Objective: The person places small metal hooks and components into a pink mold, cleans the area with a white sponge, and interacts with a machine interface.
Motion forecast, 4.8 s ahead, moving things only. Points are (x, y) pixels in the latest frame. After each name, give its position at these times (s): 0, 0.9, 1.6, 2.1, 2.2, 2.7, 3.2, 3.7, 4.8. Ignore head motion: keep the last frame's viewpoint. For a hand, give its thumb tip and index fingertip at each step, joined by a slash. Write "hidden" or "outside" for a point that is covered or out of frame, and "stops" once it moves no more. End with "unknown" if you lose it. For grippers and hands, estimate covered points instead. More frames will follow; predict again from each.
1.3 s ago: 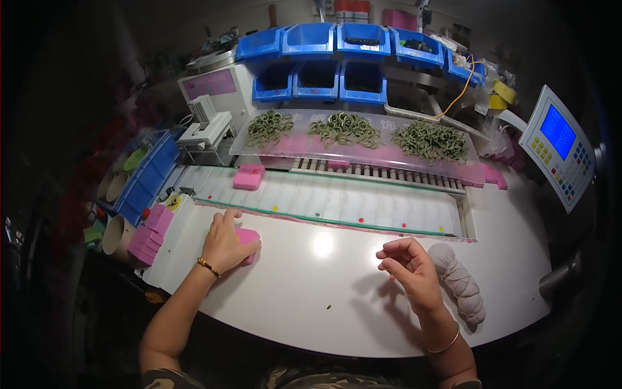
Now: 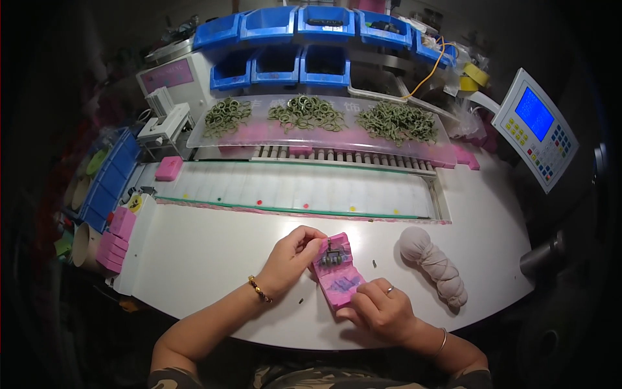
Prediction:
pink rubber mold: (337, 271) (333, 273) (336, 270) (343, 262) (351, 274) (348, 284) stops
small green molded buckle piece: (333, 257) (332, 269) (331, 265) (359, 227) (369, 217) (347, 235) (343, 241) (348, 247) (350, 237)
left hand: (320, 244)/(323, 243) (324, 247)/(330, 245) (324, 242)/(327, 242) (334, 253)/(332, 241) (354, 284)/(360, 273) (357, 237)/(359, 235) (350, 245)/(351, 243) (352, 249)/(355, 241) (353, 248)/(353, 231)
right hand: (342, 308)/(358, 303) (343, 264)/(342, 256) (340, 268)/(339, 263) (372, 224)/(377, 218) (384, 209)/(386, 205) (367, 234)/(362, 226) (363, 243)/(365, 233) (364, 246)/(368, 246) (365, 241)/(371, 243)

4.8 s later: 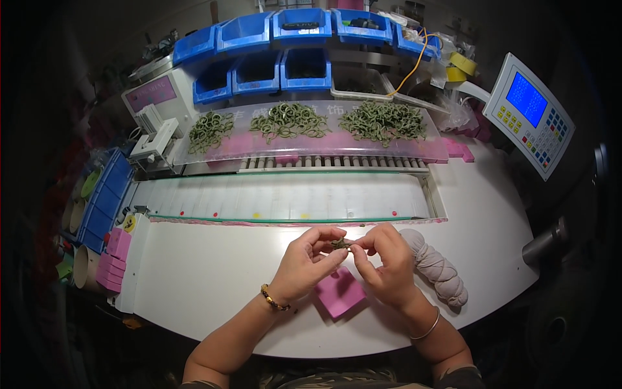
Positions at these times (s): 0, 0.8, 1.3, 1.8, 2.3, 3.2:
left hand: (344, 255)/(344, 237) (339, 253)/(337, 244) (340, 254)/(336, 244) (341, 254)/(338, 240) (338, 251)/(339, 244) (318, 225)/(325, 230)
right hand: (355, 247)/(362, 248) (354, 253)/(360, 252) (355, 252)/(362, 253) (355, 251)/(363, 254) (359, 243)/(364, 248) (448, 98)/(444, 99)

